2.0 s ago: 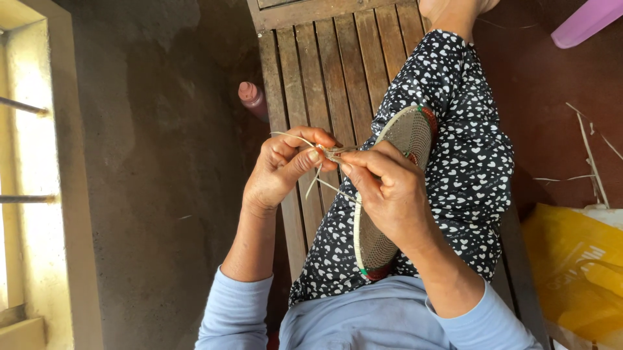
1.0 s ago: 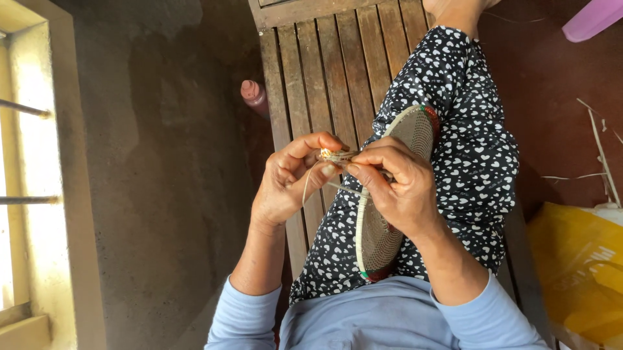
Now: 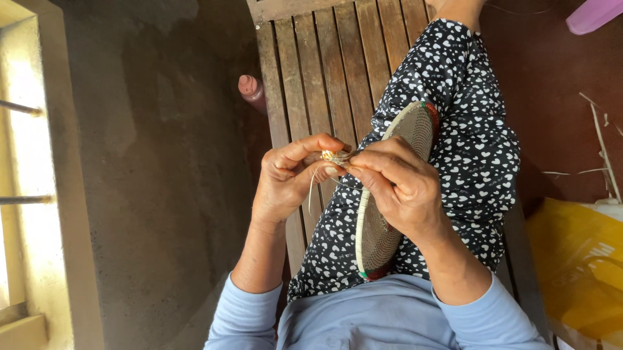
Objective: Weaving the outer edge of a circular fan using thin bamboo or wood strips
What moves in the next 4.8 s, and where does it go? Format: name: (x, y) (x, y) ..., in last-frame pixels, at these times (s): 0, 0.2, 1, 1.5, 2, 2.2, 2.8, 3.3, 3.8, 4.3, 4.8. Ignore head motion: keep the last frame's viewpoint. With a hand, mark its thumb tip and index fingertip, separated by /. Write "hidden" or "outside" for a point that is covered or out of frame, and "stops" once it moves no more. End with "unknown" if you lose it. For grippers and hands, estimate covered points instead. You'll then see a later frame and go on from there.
thin bamboo strip: (321, 165) (318, 165) (318, 158) (325, 166) (332, 174) (339, 171) (328, 160) (326, 159) stops
left hand: (338, 169)/(337, 145) (337, 167)/(335, 142) (329, 159)/(335, 144) (332, 163)/(337, 141) (335, 162)/(339, 141) (340, 163)/(343, 142) (339, 164)/(341, 139) (326, 156)/(334, 141) (326, 155)/(334, 140) (332, 154)/(334, 143) (323, 151)/(331, 146)
right hand: (353, 165)/(349, 164) (349, 162)/(347, 161) (350, 164)/(347, 162) (350, 168)/(348, 162) (365, 172)/(356, 164) (371, 174)/(361, 167) (357, 162)/(349, 164) (356, 170)/(345, 162) (352, 164)/(347, 160) (348, 158)/(342, 159) (350, 163)/(342, 158)

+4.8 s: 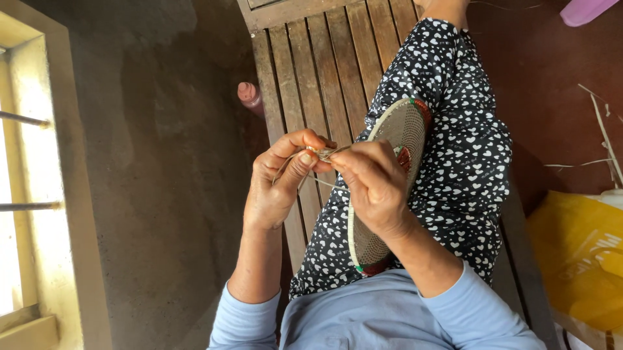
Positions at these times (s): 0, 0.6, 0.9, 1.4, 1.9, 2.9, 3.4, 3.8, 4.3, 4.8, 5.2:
thin bamboo strip: (313, 157) (311, 156) (313, 156) (321, 164) (326, 172) (318, 168) (317, 168) (314, 163) stops
left hand: (313, 150)/(321, 145) (309, 150)/(317, 143) (310, 152)/(319, 143) (319, 161)/(324, 141) (325, 163)/(329, 147) (314, 158)/(322, 148) (311, 157)/(322, 146) (325, 164)/(323, 142) (313, 161)/(319, 148) (313, 160)/(319, 147) (318, 161)/(319, 144)
right hand: (339, 160)/(331, 156) (339, 160)/(327, 156) (337, 160)/(329, 158) (345, 164)/(338, 160) (358, 177)/(346, 160) (341, 165)/(338, 167) (343, 171)/(334, 166) (337, 160)/(336, 166) (337, 158)/(330, 159) stops

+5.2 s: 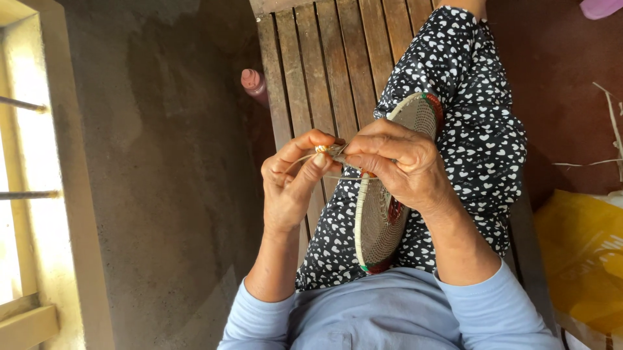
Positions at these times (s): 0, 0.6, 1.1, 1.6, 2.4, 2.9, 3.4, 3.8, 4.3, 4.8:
thin bamboo strip: (321, 157) (321, 158) (323, 158) (323, 157) (327, 159) (330, 158) (342, 169) (327, 174) (321, 176) (328, 183)
left hand: (327, 157)/(329, 139) (323, 156)/(327, 143) (321, 153)/(327, 141) (324, 153)/(329, 139) (324, 156)/(333, 141) (332, 163)/(335, 138) (356, 172)/(348, 144) (326, 171)/(327, 166) (313, 181)/(315, 179) (339, 194)/(321, 178)
right hand: (348, 154)/(343, 153) (351, 155)/(345, 155) (349, 154)/(348, 154) (350, 156)/(348, 156) (350, 153)/(346, 154) (350, 156)/(349, 152) (363, 165)/(361, 163) (354, 159)/(355, 157) (342, 159)/(344, 151) (346, 186)/(338, 178)

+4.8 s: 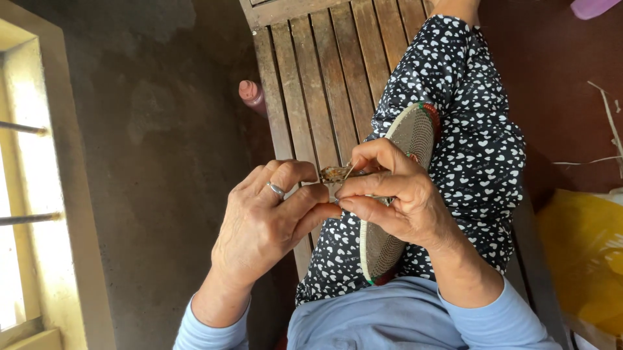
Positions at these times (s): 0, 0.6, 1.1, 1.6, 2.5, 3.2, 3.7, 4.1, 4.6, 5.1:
thin bamboo strip: (329, 197) (332, 194) (320, 187) (313, 185) stops
left hand: (341, 208)/(322, 194) (332, 203)/(326, 187) (308, 188)/(303, 180) (303, 184)/(293, 182) (302, 180)/(295, 178) (303, 177)/(307, 173) (305, 175)/(310, 173) (306, 174)/(308, 168) (313, 177)/(310, 171) (313, 175)/(316, 170)
right hand: (347, 200)/(339, 192) (344, 196)/(344, 189) (334, 178)/(344, 173) (330, 176)/(341, 172) (329, 176)/(343, 172) (328, 172)/(339, 165) (328, 176)/(338, 164) stops

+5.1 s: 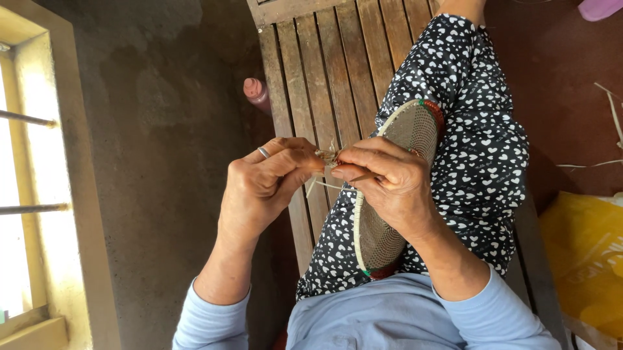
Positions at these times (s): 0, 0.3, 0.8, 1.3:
left hand: (316, 168)/(320, 163) (317, 170)/(315, 163) (328, 174)/(325, 165) (312, 164)/(314, 163)

